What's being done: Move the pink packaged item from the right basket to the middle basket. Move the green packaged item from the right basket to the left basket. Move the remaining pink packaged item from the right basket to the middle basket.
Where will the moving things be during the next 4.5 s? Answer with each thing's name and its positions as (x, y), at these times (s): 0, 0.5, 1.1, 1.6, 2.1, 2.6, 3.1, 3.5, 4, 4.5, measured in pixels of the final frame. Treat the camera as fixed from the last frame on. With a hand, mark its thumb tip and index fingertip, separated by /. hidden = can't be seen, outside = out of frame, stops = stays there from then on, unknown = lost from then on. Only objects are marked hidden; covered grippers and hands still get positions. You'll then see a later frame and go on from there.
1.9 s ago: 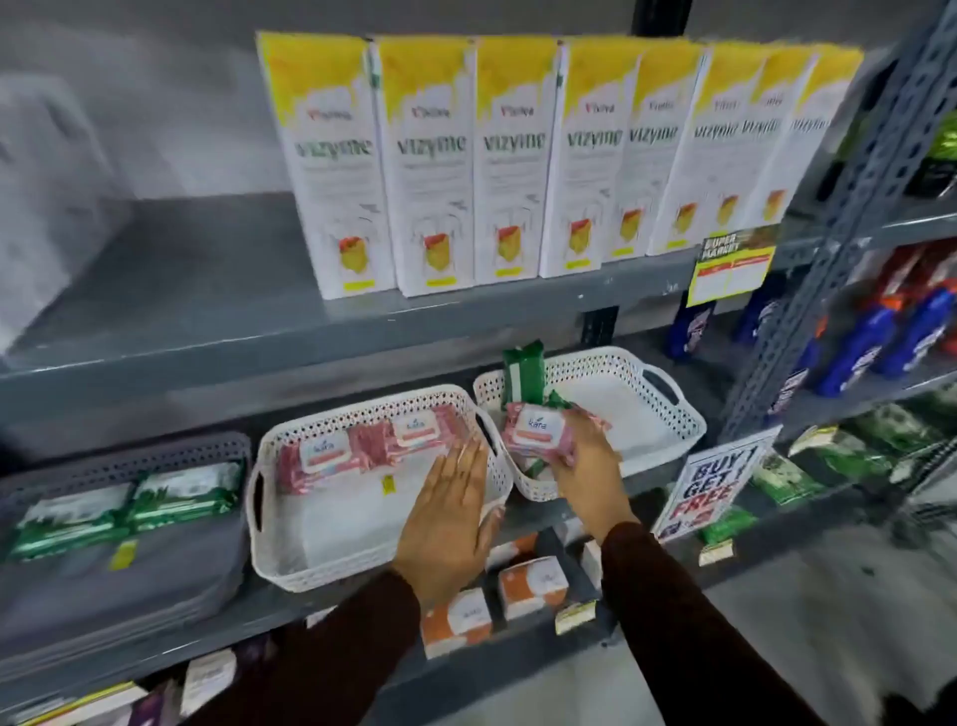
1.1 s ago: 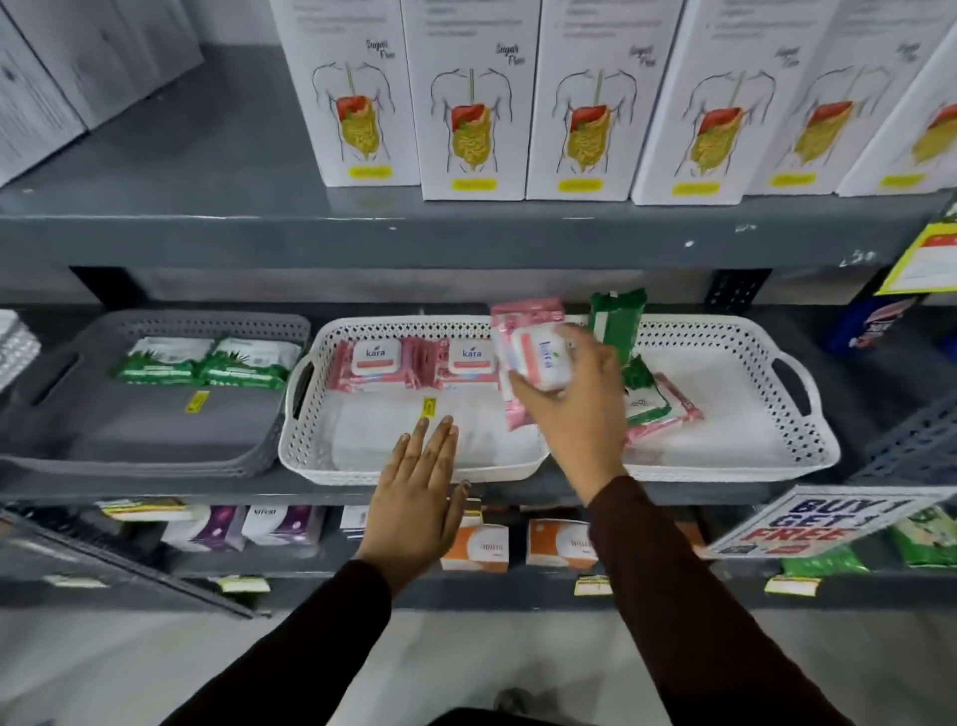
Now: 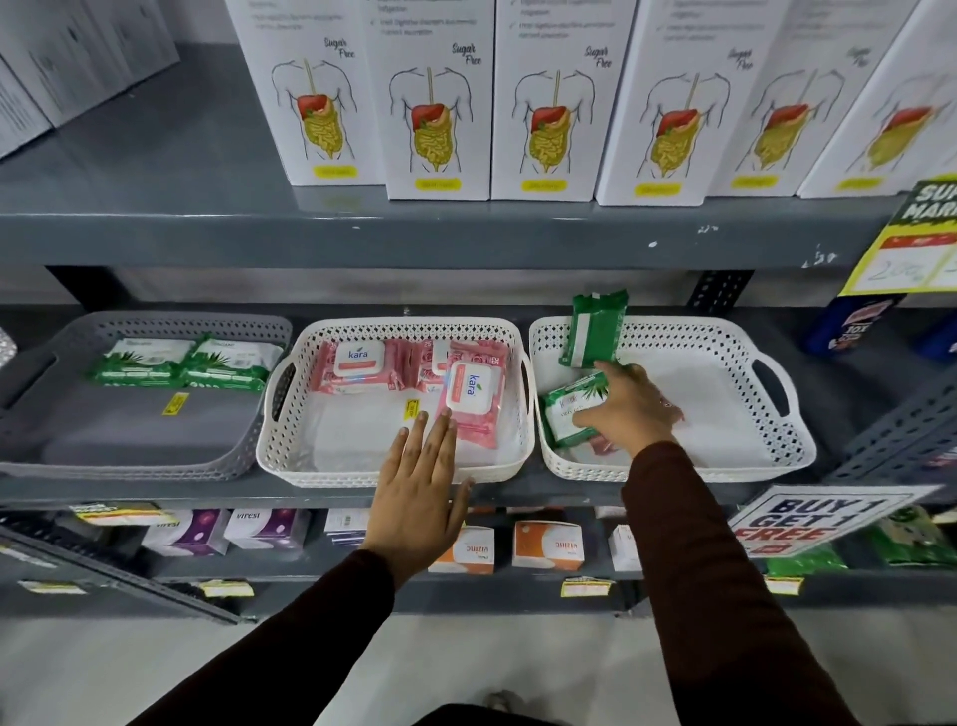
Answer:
green and white wipes pack: (579, 409) (577, 405) (323, 365) (190, 371) (229, 395) stops
pink Kara wipes pack: (631, 428) (631, 428) (631, 428) (631, 428) (631, 428) (613, 417) (593, 406) (544, 330) (366, 383) (369, 404)
left hand: (464, 479)/(445, 423) (465, 484)/(445, 426) (273, 495)/(251, 442) (128, 505)/(127, 465) (235, 491)/(222, 435) (437, 480)/(423, 433) (450, 476)/(439, 440) (353, 479)/(341, 435) (349, 488)/(336, 438) (427, 487)/(402, 440)
right hand: (578, 427)/(598, 371) (588, 401)/(602, 395) (373, 363)/(400, 331) (198, 391)/(199, 389) (266, 380)/(243, 358) (575, 406)/(620, 390) (581, 425)/(621, 392) (530, 366)/(564, 326) (374, 400)/(375, 375) (562, 337)/(580, 307)

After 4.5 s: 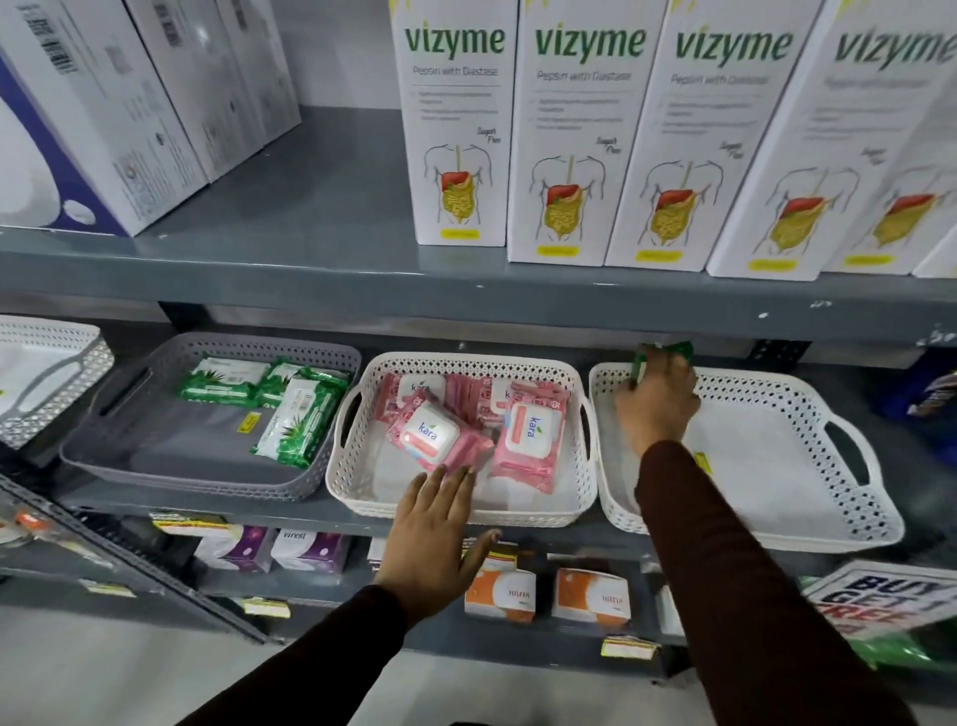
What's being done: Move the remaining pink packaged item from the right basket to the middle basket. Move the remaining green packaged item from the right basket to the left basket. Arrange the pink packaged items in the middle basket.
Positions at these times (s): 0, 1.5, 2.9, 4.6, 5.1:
pink Kara wipes pack: (437, 436) (437, 436) (410, 435) stops
green and white wipes pack: (661, 364) (599, 390) (224, 410) stops
left hand: (493, 528)/(466, 477) (317, 516)/(311, 462) (321, 417)/(357, 435) (554, 353)/(553, 362) (467, 363)/(528, 421)
right hand: (629, 386)/(648, 357) (567, 420)/(618, 392) (445, 462)/(440, 454) (570, 440)/(542, 424) (550, 386)/(527, 396)

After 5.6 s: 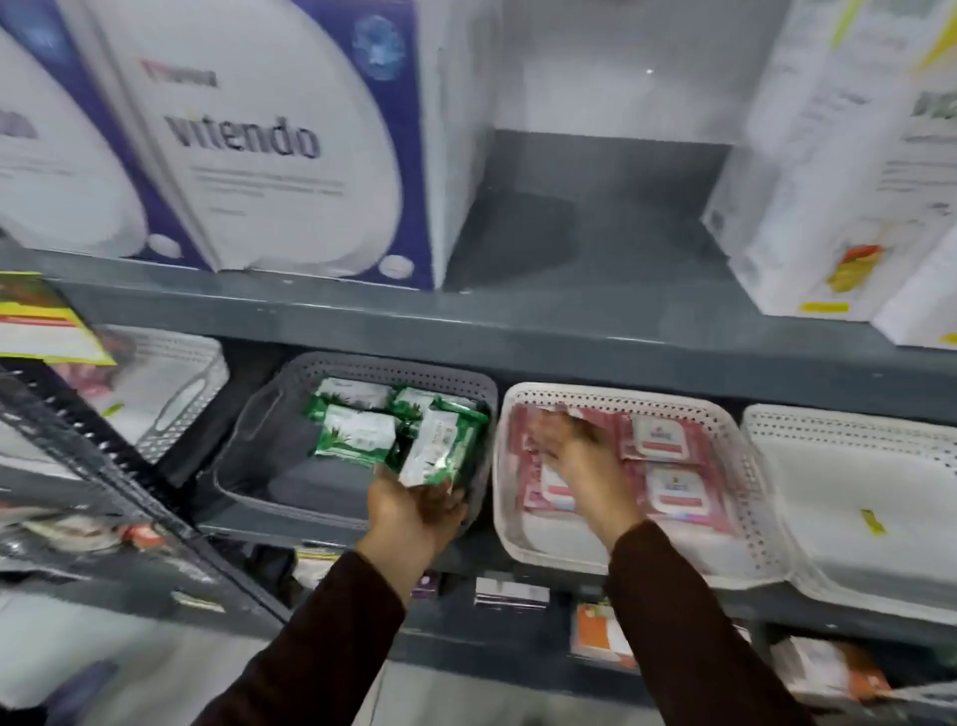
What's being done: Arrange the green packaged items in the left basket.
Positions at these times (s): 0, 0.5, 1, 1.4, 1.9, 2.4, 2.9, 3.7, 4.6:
green and white wipes pack: (441, 446) (434, 453) (430, 439) (409, 452) (405, 461) (396, 456) (403, 463) stops
green and white wipes pack: (357, 434) (357, 434) (357, 434) (357, 434) (331, 447) (328, 448) stops
left hand: (389, 458)/(451, 471) (365, 434)/(403, 483) (393, 420)/(415, 430) (373, 431)/(389, 425) (277, 398)/(292, 417) (303, 434)/(306, 435) (317, 459)/(330, 440) (362, 409)/(374, 384) (592, 449)/(578, 413)
right hand: (541, 424)/(525, 432) (438, 394)/(449, 411) (446, 435)/(469, 419) (429, 480)/(420, 450) (351, 476)/(339, 475) (362, 460)/(379, 430) (416, 485)/(399, 431) (386, 415)/(402, 394) (650, 453)/(653, 419)

